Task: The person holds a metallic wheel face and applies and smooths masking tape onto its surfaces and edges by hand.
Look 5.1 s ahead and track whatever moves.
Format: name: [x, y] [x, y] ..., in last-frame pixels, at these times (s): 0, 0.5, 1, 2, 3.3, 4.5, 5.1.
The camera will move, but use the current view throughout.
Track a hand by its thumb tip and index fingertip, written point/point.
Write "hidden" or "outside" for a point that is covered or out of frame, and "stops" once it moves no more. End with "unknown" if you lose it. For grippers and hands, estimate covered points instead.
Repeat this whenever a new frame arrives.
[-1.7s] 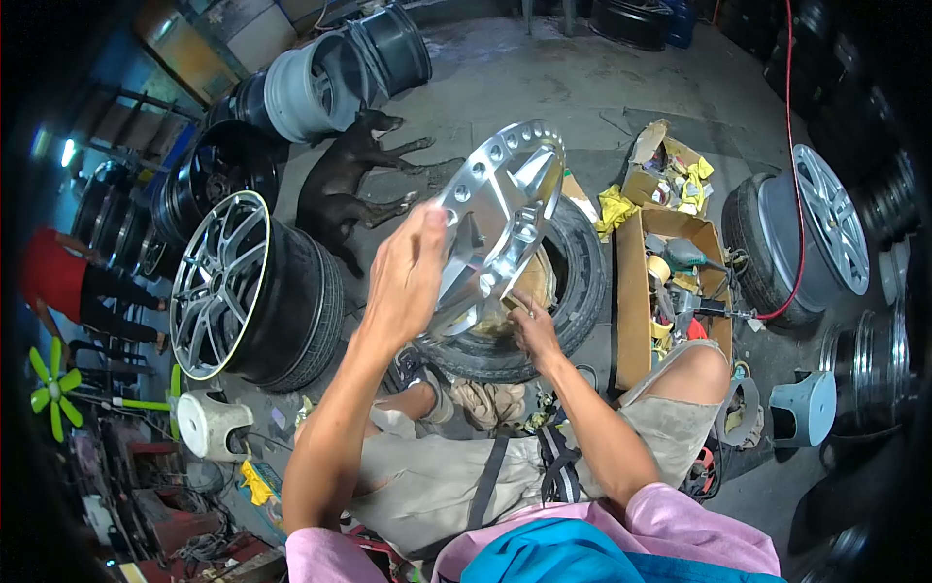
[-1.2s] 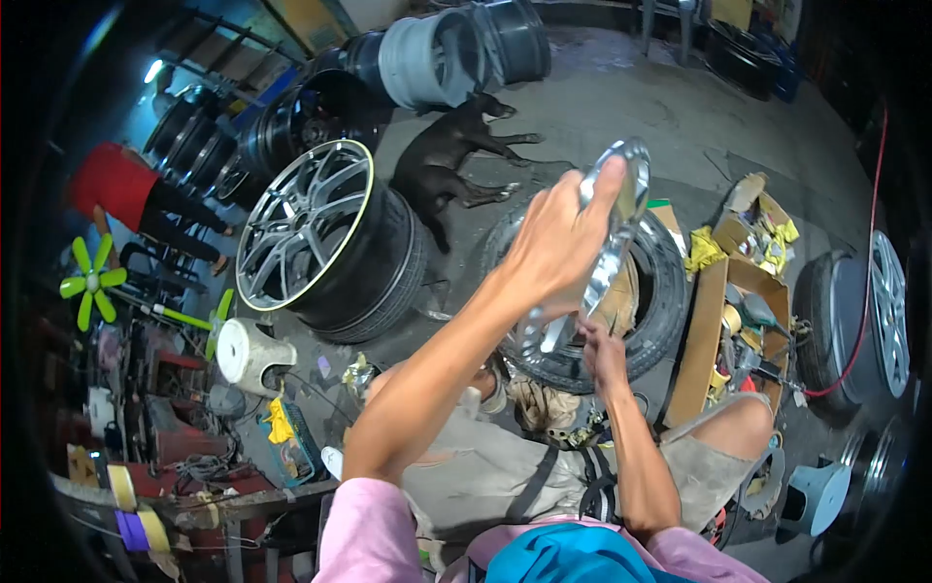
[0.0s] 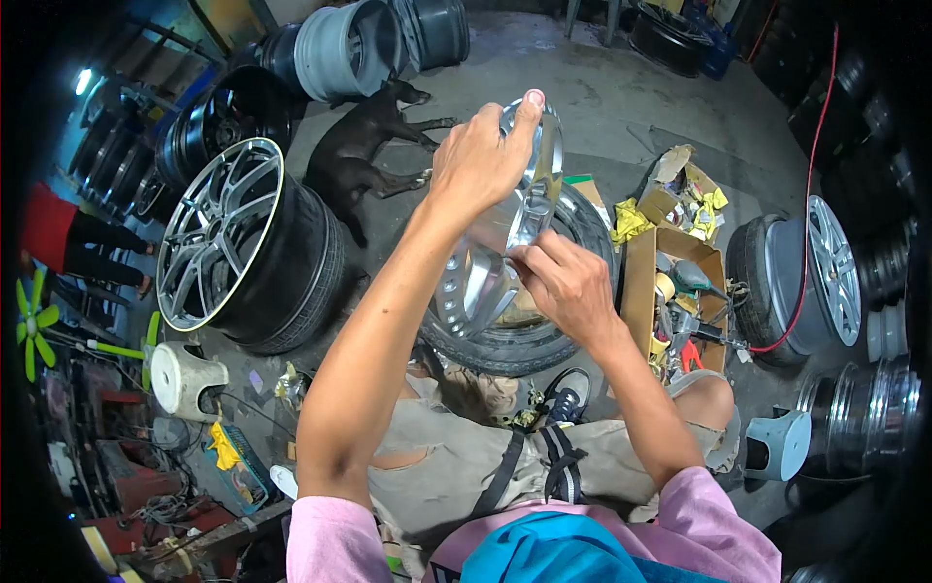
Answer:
silver metal wheel face: [502, 222] [505, 224] [503, 224] [505, 225] [531, 227] [527, 221] [538, 220]
small thin metal blade: hidden hidden hidden hidden hidden [527, 338] [518, 305]
left hand: [538, 96]/[502, 136] [544, 97]/[506, 135] [545, 99]/[504, 133] [544, 100]/[503, 140] [545, 123]/[511, 147] [479, 256]/[482, 286] [471, 164]/[472, 242]
right hand: [524, 268]/[525, 255] [522, 262]/[526, 254] [524, 269]/[517, 252] [505, 297]/[514, 294] [485, 347]/[482, 356] [495, 332]/[492, 317] [532, 319]/[529, 312]

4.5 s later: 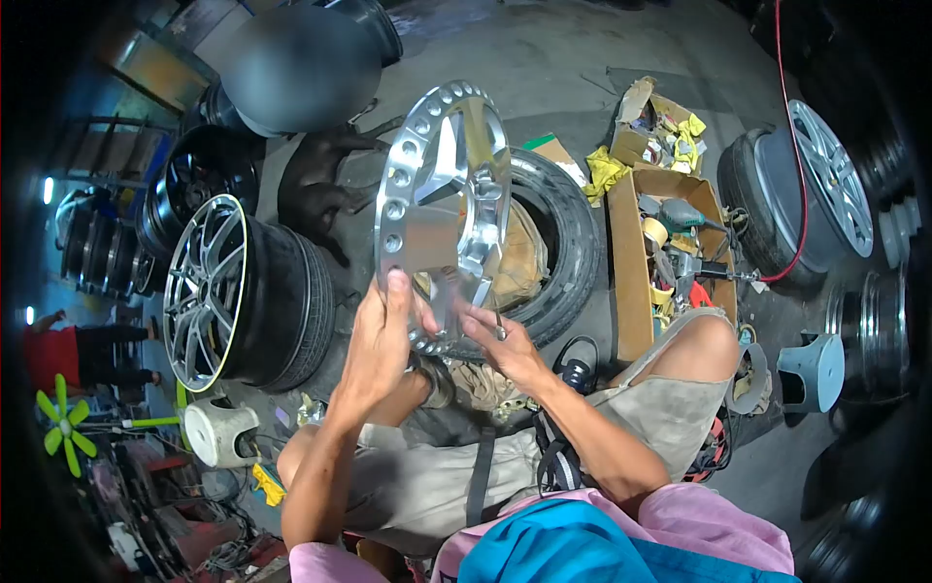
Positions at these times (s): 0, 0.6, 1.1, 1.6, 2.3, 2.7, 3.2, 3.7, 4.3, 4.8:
small thin metal blade: [499, 326] [478, 296] [466, 297] [496, 348] hidden hidden hidden hidden hidden hidden
left hand: [395, 270]/[421, 293] [344, 190]/[387, 258] [366, 197]/[400, 237] [380, 184]/[405, 235] [415, 135]/[422, 197] [427, 100]/[426, 174] [426, 101]/[409, 143] [426, 104]/[419, 159] [436, 107]/[432, 172] [445, 141]/[430, 175]
right hand: [461, 329]/[463, 312] [495, 308]/[494, 300] [477, 302]/[479, 305] [482, 294]/[475, 301] [505, 304]/[507, 296] [489, 281]/[488, 273] [490, 298]/[488, 288] [486, 312]/[489, 302] [483, 314]/[484, 322] [524, 277]/[506, 274]

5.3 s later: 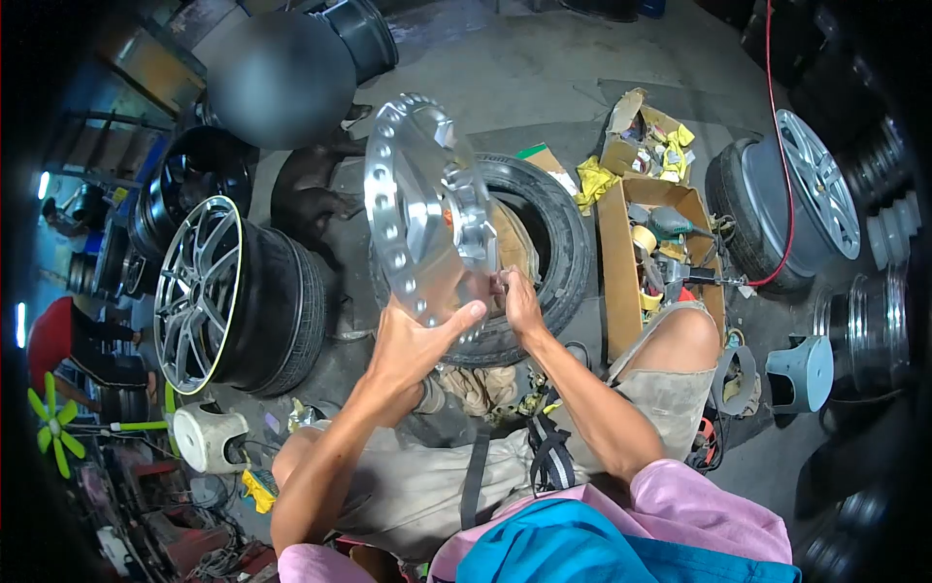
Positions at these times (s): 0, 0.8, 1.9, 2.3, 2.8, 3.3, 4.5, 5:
small thin metal blade: hidden [436, 186] [448, 214] hidden hidden hidden hidden [521, 279]
left hand: [478, 310]/[460, 277] [379, 107]/[390, 146] [436, 102]/[428, 150] [440, 103]/[429, 154] [436, 102]/[422, 153] [426, 103]/[412, 155] [431, 103]/[427, 142] [432, 108]/[431, 152]
right hand: [505, 274]/[494, 286] [464, 193]/[468, 185] [474, 221]/[476, 212] [462, 243]/[468, 247] [458, 237]/[472, 244] [459, 237]/[467, 242] [448, 243]/[456, 255] [475, 289]/[502, 304]

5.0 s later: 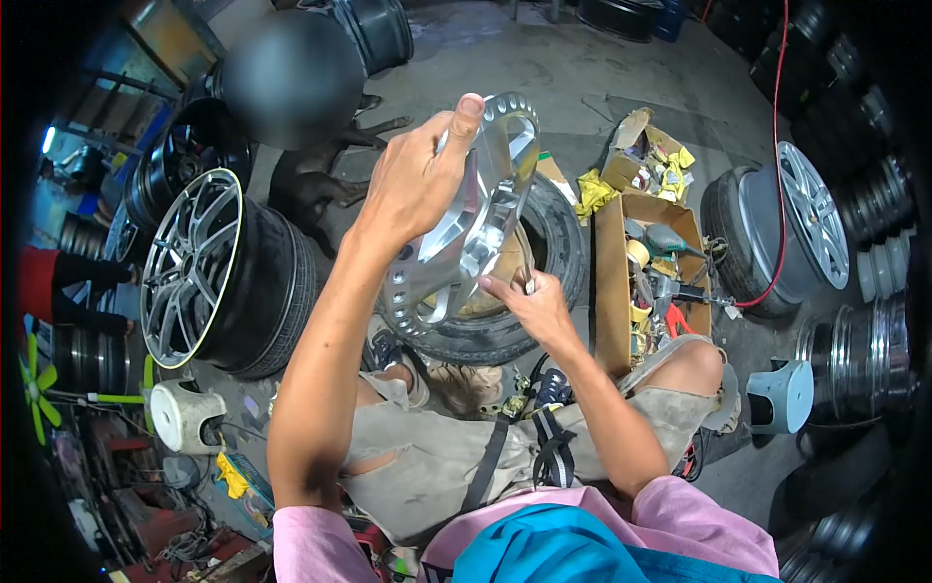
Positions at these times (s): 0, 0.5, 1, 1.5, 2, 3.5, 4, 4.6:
silver metal wheel face: [463, 214] [480, 205] [481, 217] [487, 204] [465, 205] stops
small thin metal blade: [527, 277] [484, 307] [504, 288] [530, 263] [477, 167] [466, 166] hidden hidden
left hand: [478, 99]/[459, 143] [435, 236]/[418, 200] [414, 264]/[429, 247] [466, 101]/[464, 147] [436, 96]/[444, 132] [448, 98]/[448, 134] [448, 101]/[449, 141] [444, 105]/[440, 140]
right hand: [483, 282]/[506, 300] [470, 312]/[465, 287] [467, 333]/[456, 313] [527, 279]/[530, 269] [503, 180]/[505, 173] [490, 177]/[502, 173] [471, 235]/[476, 235] [461, 265]/[461, 268]

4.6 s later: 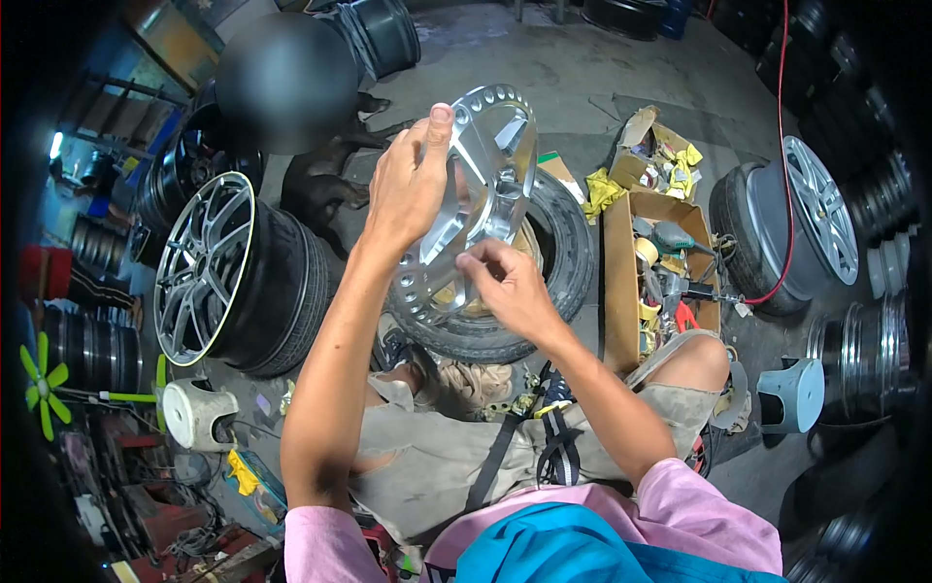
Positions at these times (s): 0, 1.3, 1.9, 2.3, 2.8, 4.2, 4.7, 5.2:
silver metal wheel face: [465, 206] [467, 204] [471, 206] [469, 206] [466, 207] [477, 207] [500, 203] [494, 194]
left hand: [440, 107]/[441, 141] [436, 102]/[443, 137] [454, 105]/[459, 147] [455, 97]/[456, 133] [462, 103]/[460, 138] [466, 111]/[464, 144] [505, 134]/[491, 140] [465, 126]/[462, 126]
right hand: [464, 261]/[464, 264] [456, 264]/[459, 264] [499, 309]/[498, 304] [492, 282]/[493, 275] [490, 282]/[491, 275] [484, 315]/[494, 328] [495, 294]/[501, 289] [515, 273]/[527, 284]

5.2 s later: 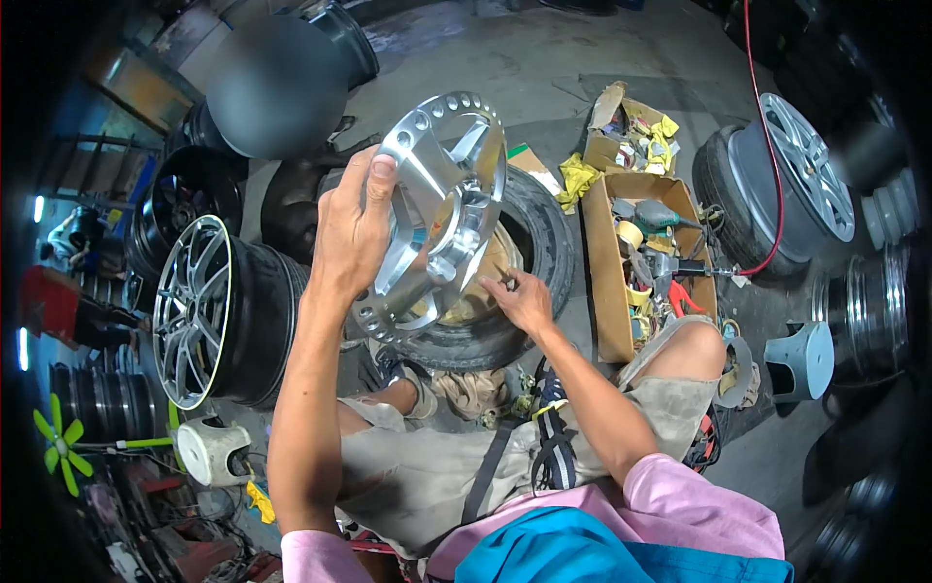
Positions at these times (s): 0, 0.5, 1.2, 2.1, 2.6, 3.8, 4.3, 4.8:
silver metal wheel face: [433, 216] [410, 219] [411, 217] [412, 219] stops
small thin metal blade: [505, 277] [494, 205] [495, 230] [494, 243] [494, 248] hidden hidden hidden
left hand: [382, 154]/[393, 148] [384, 157]/[388, 157] [388, 155]/[385, 159] [392, 159]/[388, 159] [399, 158]/[394, 159] stops
right hand: [488, 280]/[504, 288] [503, 215]/[505, 206] [496, 240]/[503, 239] [478, 257]/[480, 270] [479, 258]/[481, 261] [467, 255]/[464, 255] [474, 255]/[473, 254] [480, 273]/[474, 260]

